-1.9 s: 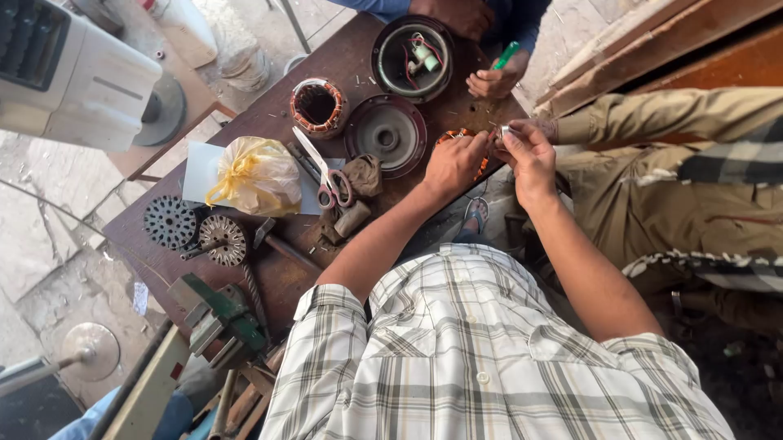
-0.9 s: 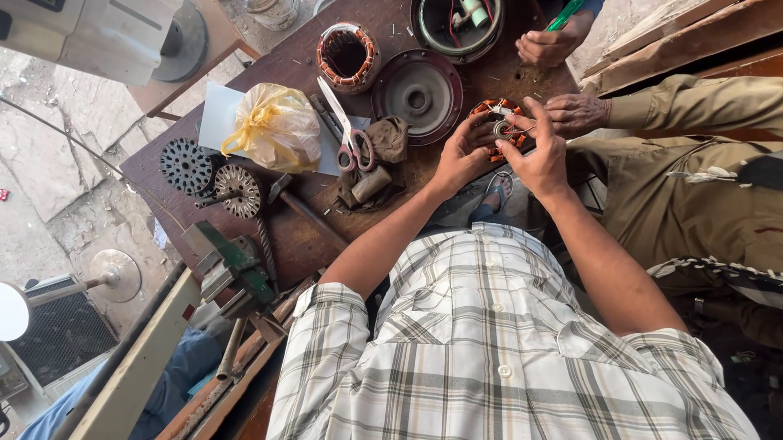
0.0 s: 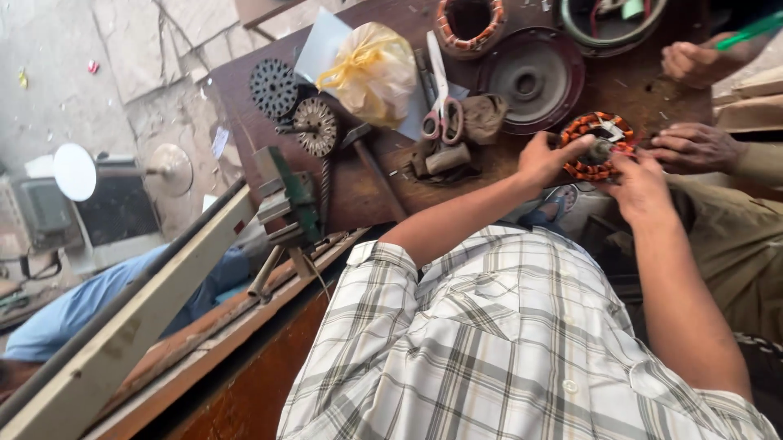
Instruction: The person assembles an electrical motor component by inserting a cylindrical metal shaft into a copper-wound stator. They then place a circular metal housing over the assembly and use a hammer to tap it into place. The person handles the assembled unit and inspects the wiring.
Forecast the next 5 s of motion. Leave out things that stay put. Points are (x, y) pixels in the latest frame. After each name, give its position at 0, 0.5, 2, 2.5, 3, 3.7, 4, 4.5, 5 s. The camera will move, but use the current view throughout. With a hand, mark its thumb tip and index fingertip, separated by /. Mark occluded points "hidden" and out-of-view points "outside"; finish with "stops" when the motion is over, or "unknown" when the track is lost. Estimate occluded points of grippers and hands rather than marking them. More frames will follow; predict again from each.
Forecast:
copper-wound stator with shaft: (597, 145) (593, 141) (572, 146) (580, 154) (580, 154) (580, 154) hidden hidden hidden
left hand: (586, 138)/(554, 139) (588, 142)/(555, 139) (509, 214)/(503, 200) (435, 254)/(427, 252) (461, 281)/(450, 282) (555, 296)/(547, 283) (650, 375)/(643, 359) outside outside
right hand: (610, 150)/(609, 135) (611, 144)/(609, 136) (599, 137)/(601, 127) (605, 158)/(623, 137) (609, 300)/(608, 307) (617, 407)/(614, 406) outside outside outside

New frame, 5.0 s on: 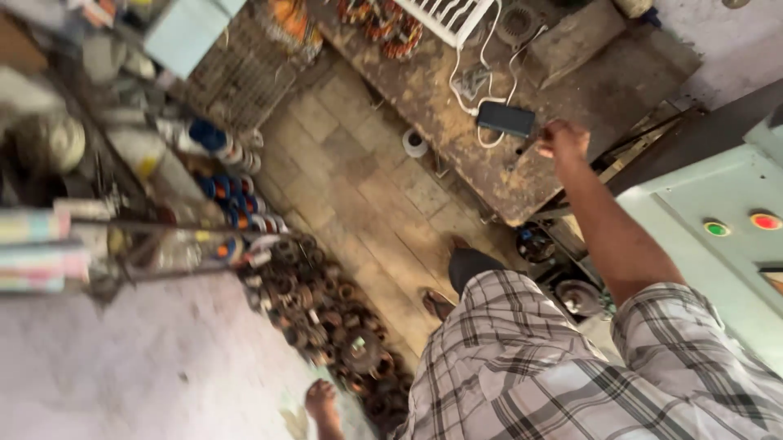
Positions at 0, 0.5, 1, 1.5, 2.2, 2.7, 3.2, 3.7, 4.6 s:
short metal pipe: hidden hidden hidden hidden hidden hidden (585, 23) outside hidden
metal toolbox with hinged lid: (575, 43) (574, 30) (579, 38) (583, 62) (599, 43) (593, 55) (588, 56) (591, 46) (595, 40)
left hand: (317, 363)/(316, 357) (345, 232)/(343, 230) (324, 193)/(324, 197) (433, 86)/(430, 78) (571, 63)/(567, 36) (579, 66)/(592, 36) (587, 35)/(591, 21) outside outside/(592, 7)
right hand: (550, 121)/(546, 121) (546, 18)/(561, 3) (604, 43)/(614, 45) (593, 96)/(613, 91) (585, 83)/(621, 65) (579, 95)/(617, 78) (579, 93)/(614, 84) (580, 85)/(617, 73) (582, 78)/(618, 65)

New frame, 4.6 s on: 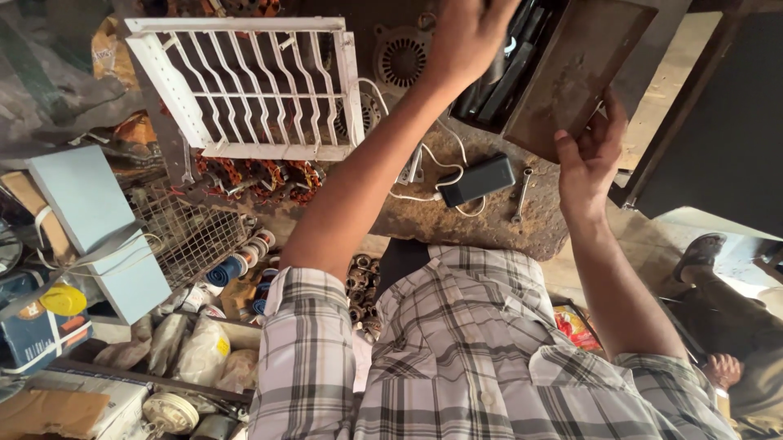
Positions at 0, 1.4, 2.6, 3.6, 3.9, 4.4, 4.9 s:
metal toolbox with hinged lid: (553, 71) (533, 130) hidden hidden hidden hidden hidden
left hand: outside (375, 310)/(367, 300) outside outside outside outside outside
right hand: (563, 136)/(610, 91) (498, 327)/(501, 311) outside outside outside outside outside

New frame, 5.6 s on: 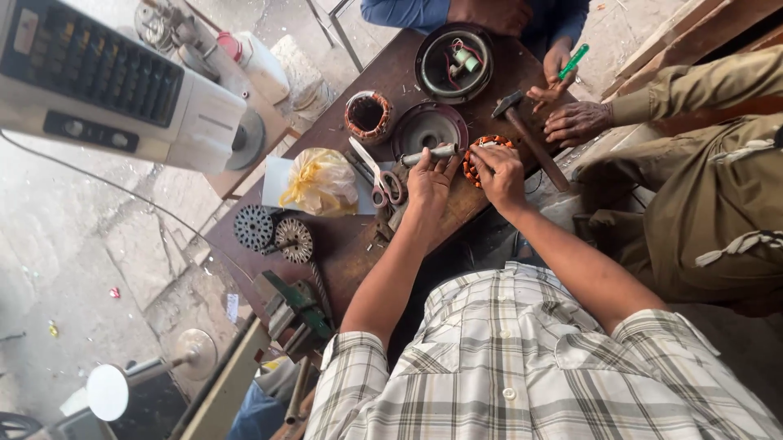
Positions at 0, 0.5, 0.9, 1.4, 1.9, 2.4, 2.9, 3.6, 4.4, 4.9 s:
hammer with wooden handle: (531, 141) (531, 141) (527, 135) (537, 139) (518, 177) (518, 174) (538, 178) (550, 178) (528, 166) (548, 128)
short metal pipe: (428, 154) (443, 149) (481, 155) (486, 150) (488, 150) (492, 148) (496, 151) (497, 151) (499, 148) (475, 132)
left hand: (424, 148)/(435, 146) (443, 150)/(438, 141) (487, 167)/(490, 148) (490, 163)/(497, 141) (489, 159)/(494, 135) (493, 158)/(501, 136) (494, 161)/(503, 144) (496, 161)/(499, 138) (501, 162)/(504, 140) (489, 138)/(488, 121)
right hand: (472, 155)/(474, 144) (484, 162)/(486, 141) (551, 162)/(557, 149) (546, 170)/(551, 160) (540, 211)/(541, 184) (547, 209)/(543, 188) (551, 216)/(552, 192) (557, 216)/(554, 192) (558, 206)/(551, 189) (553, 158)/(562, 145)

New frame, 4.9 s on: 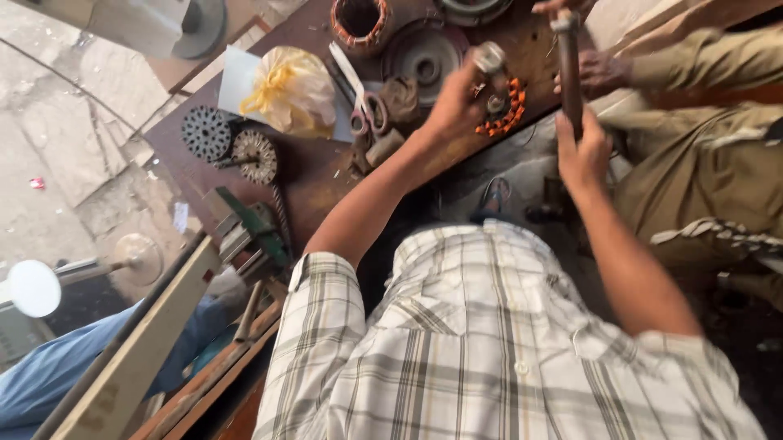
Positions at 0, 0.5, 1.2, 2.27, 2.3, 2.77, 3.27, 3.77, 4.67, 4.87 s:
copper-wound stator with shaft: (499, 106) (489, 101) (471, 143) (455, 179) (457, 180) (495, 182) (650, 141) (611, 151) (577, 151) (571, 155)
hammer with wooden handle: (570, 76) (510, 80) stops
short metal pipe: (488, 64) (320, 169) (309, 187) stops
left hand: (499, 75)/(503, 53) (329, 159)/(317, 167) (458, 176)/(472, 110) (452, 225)/(465, 126) (453, 226)/(468, 127) (463, 188)/(500, 132) (429, 134)/(497, 137) (433, 136)/(499, 140) (425, 141)/(491, 143) (427, 144)/(493, 146)
right hand: (560, 113)/(572, 99) (483, 108)/(498, 92) (492, 153)/(510, 107) (482, 200)/(480, 157) (484, 203)/(481, 159) (528, 197)/(534, 162) (640, 179)/(662, 136) (616, 178)/(645, 130) (586, 177)/(601, 132) (576, 175)/(593, 135)

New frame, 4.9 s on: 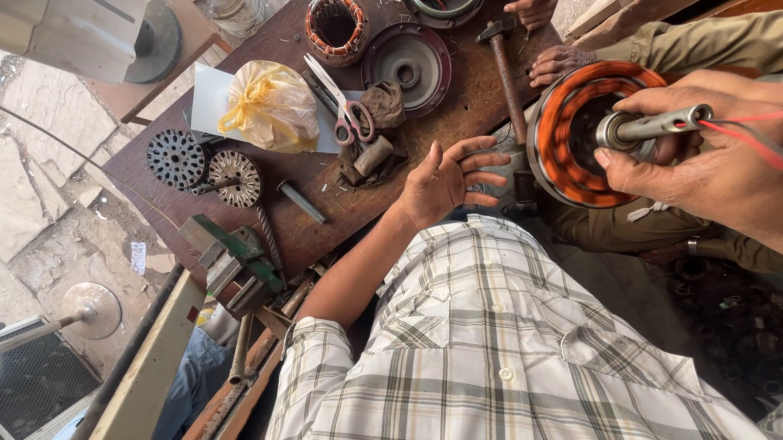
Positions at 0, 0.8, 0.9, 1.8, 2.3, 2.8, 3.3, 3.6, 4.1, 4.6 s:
copper-wound stator with shaft: (602, 133) (602, 140) (601, 141) (593, 138) (591, 138) (577, 138) (551, 150) (535, 156) (500, 153) (478, 130)
right hand: (604, 153)/(617, 112) (607, 158)/(620, 116) (608, 159)/(619, 115) (602, 153)/(612, 114) (596, 151)/(610, 113) (581, 155)/(592, 112) (559, 166)/(571, 131) (539, 173)/(550, 137) (498, 155)/(508, 139) (474, 125)/(477, 121)

